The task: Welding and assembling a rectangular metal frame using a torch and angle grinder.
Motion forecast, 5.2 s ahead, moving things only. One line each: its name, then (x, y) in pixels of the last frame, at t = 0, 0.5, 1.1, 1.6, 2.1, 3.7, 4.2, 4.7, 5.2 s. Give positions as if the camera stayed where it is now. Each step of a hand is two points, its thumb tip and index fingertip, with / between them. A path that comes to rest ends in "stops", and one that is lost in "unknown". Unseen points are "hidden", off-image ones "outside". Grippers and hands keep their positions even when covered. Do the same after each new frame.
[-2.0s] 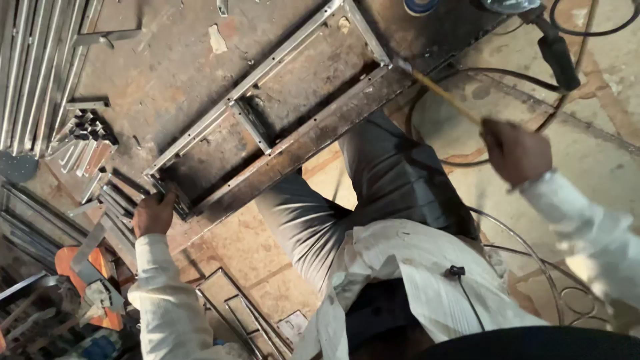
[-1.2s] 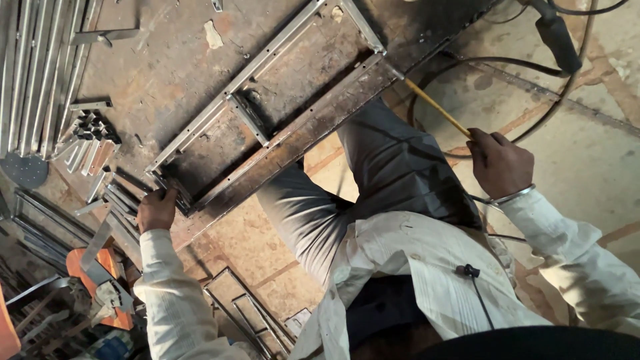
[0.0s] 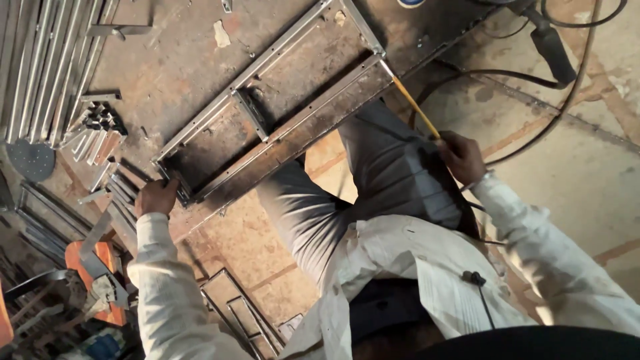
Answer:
rectangular steel frame with crossbar: (250, 115) (255, 114) (276, 104) (267, 93) (270, 74) hidden hidden (168, 26) (181, 10)
long yellow screwdriver with green handle: (424, 119) (427, 104) (434, 78) (448, 70) outside outside stops
welding torch: (552, 52) (552, 52) (552, 52) (552, 52) (552, 52) (552, 52) (552, 52) (552, 52) (636, 28)
left hand: (177, 178)/(170, 186) (168, 182)/(166, 188) (170, 162)/(183, 154) (227, 124)/(200, 132) (198, 69)/(182, 74) unknown
right hand: (442, 145)/(438, 137) (446, 126)/(448, 120) (453, 110)/(447, 111) (469, 103)/(475, 91) outside (401, 98)/(408, 73) (413, 95)/(426, 71) (404, 110)/(410, 81) (600, 59)/outside

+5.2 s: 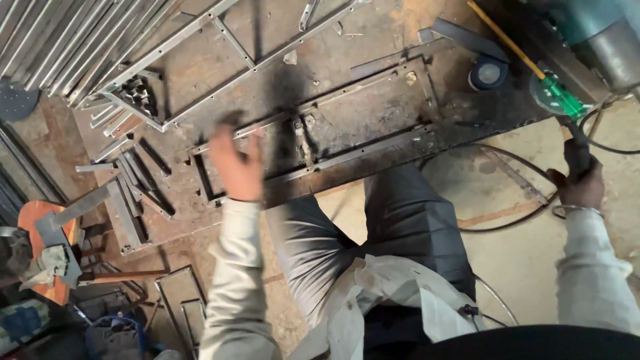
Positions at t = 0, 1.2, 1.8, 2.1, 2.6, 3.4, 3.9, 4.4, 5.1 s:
welding torch: (577, 158) (405, 48) (395, 45) (395, 47) (395, 45) (398, 49) (399, 45) (398, 47) (398, 24)
left hand: (259, 132)/(233, 119) (394, 61)/(367, 78) (392, 69)/(355, 84) (391, 73)/(352, 82) (391, 72)/(344, 95) (395, 72)/(348, 95) (395, 71)/(351, 88) (395, 70)/(351, 87) (386, 45)/(354, 83)
right hand: (550, 173)/(592, 158) (408, 72)/(390, 91) (400, 72)/(381, 92) (400, 73)/(383, 92) (401, 71)/(381, 93) (404, 74)/(385, 96) (406, 71)/(383, 93) (405, 72)/(382, 95) (407, 49)/(392, 68)

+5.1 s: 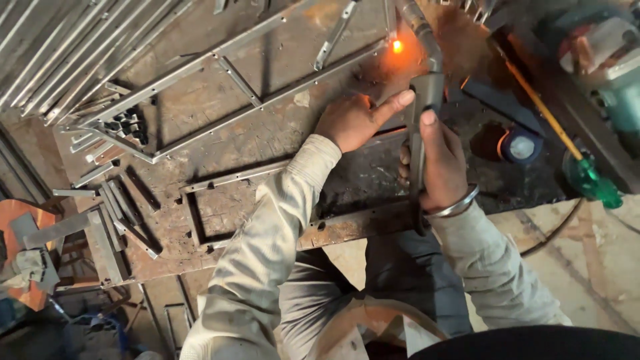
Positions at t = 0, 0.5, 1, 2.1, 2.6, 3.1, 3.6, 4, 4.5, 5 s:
welding torch: (427, 100) (419, 85) stops
left hand: (408, 102)/(366, 128) (398, 92)/(365, 131) stops
right hand: (433, 115)/(413, 128) (423, 99)/(403, 107) (424, 97)/(402, 106) (423, 96)/(401, 110) (424, 98)/(401, 110) (424, 99)/(402, 113) stops

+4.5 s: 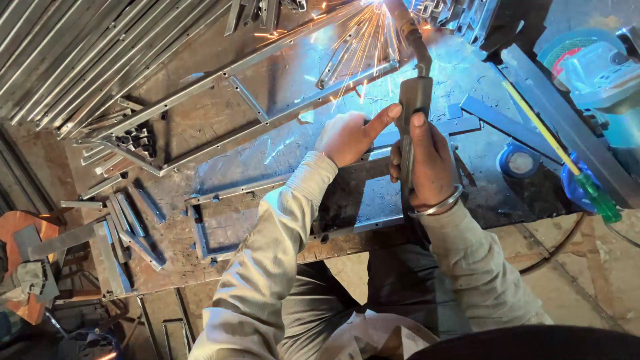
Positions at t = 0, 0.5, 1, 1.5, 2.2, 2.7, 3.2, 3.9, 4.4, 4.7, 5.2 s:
welding torch: (415, 102) (416, 102) (416, 103) (414, 103) (415, 104) (413, 102) (417, 104) (422, 101) (270, 184) (198, 194) (207, 186)
left hand: (394, 112)/(362, 140) (394, 112)/(373, 142) (394, 115)/(369, 143) (393, 114)/(358, 148) (393, 115)/(363, 145) (392, 114)/(361, 143) (394, 113)/(386, 135) (400, 115)/(369, 146) (275, 191)/(303, 196) (198, 207)/(230, 181) (214, 207)/(245, 177)
right hand: (423, 117)/(398, 129) (423, 117)/(399, 131) (424, 118)/(400, 128) (423, 119)/(398, 133) (422, 119)/(399, 131) (422, 118)/(397, 134) (424, 119)/(400, 136) (432, 120)/(409, 134) (274, 206)/(283, 196) (202, 217)/(217, 199) (198, 213)/(203, 184)

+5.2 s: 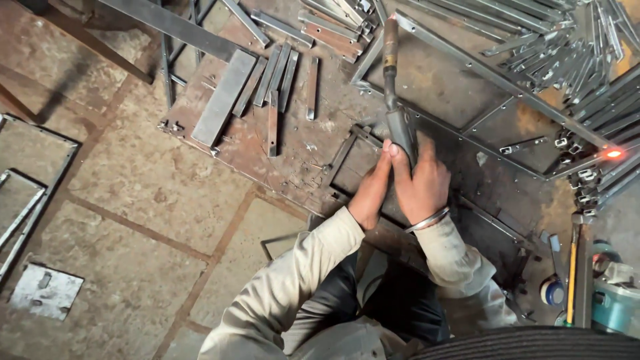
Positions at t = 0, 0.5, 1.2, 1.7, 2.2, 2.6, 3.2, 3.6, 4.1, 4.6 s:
welding torch: (399, 130) (404, 123) (410, 125) (410, 123) (411, 122) (411, 122) (412, 124) (414, 131) (406, 137) (403, 136)
left hand: (384, 150)/(396, 146) (389, 143)/(404, 145) (393, 144)/(406, 142) (392, 142)/(412, 141) (394, 140)/(416, 144) (395, 141)/(417, 143) (396, 142)/(418, 146) (400, 152)/(413, 148) (393, 154)/(409, 151) (389, 156)/(406, 148)
right hand: (392, 147)/(415, 131) (395, 138)/(414, 127) (401, 141)/(418, 127) (400, 140)/(419, 123) (401, 138)/(420, 127) (401, 139)/(420, 129) (403, 140)/(420, 133) (406, 149)/(417, 140) (396, 150)/(407, 143) (394, 149)/(405, 147)

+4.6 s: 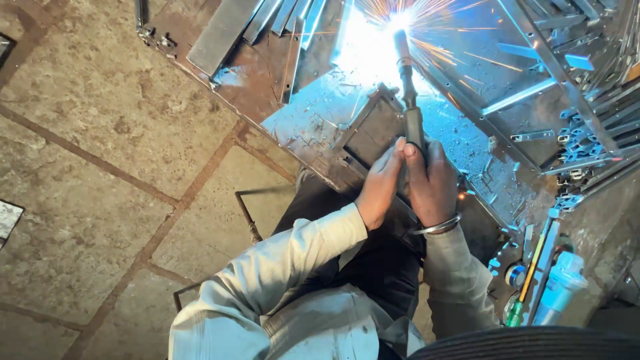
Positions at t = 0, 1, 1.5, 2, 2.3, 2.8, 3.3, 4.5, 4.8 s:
welding torch: (414, 129) (407, 127) (403, 128) (402, 129) (440, 148) (476, 167) (461, 169) (463, 171) (458, 171)
left hand: (395, 148)/(411, 140) (390, 148)/(408, 140) (387, 150)/(394, 140) (387, 147)/(399, 143) (425, 171)/(424, 154) (452, 204)/(451, 174) (444, 208)/(444, 175) (441, 209)/(441, 176) (439, 211)/(439, 177)
right hand: (408, 146)/(415, 143) (403, 145)/(408, 143) (400, 144)/(404, 140) (400, 146)/(403, 141) (434, 169)/(427, 167) (474, 186)/(456, 176) (461, 185)/(442, 177) (464, 187)/(446, 175) (459, 188)/(439, 182)

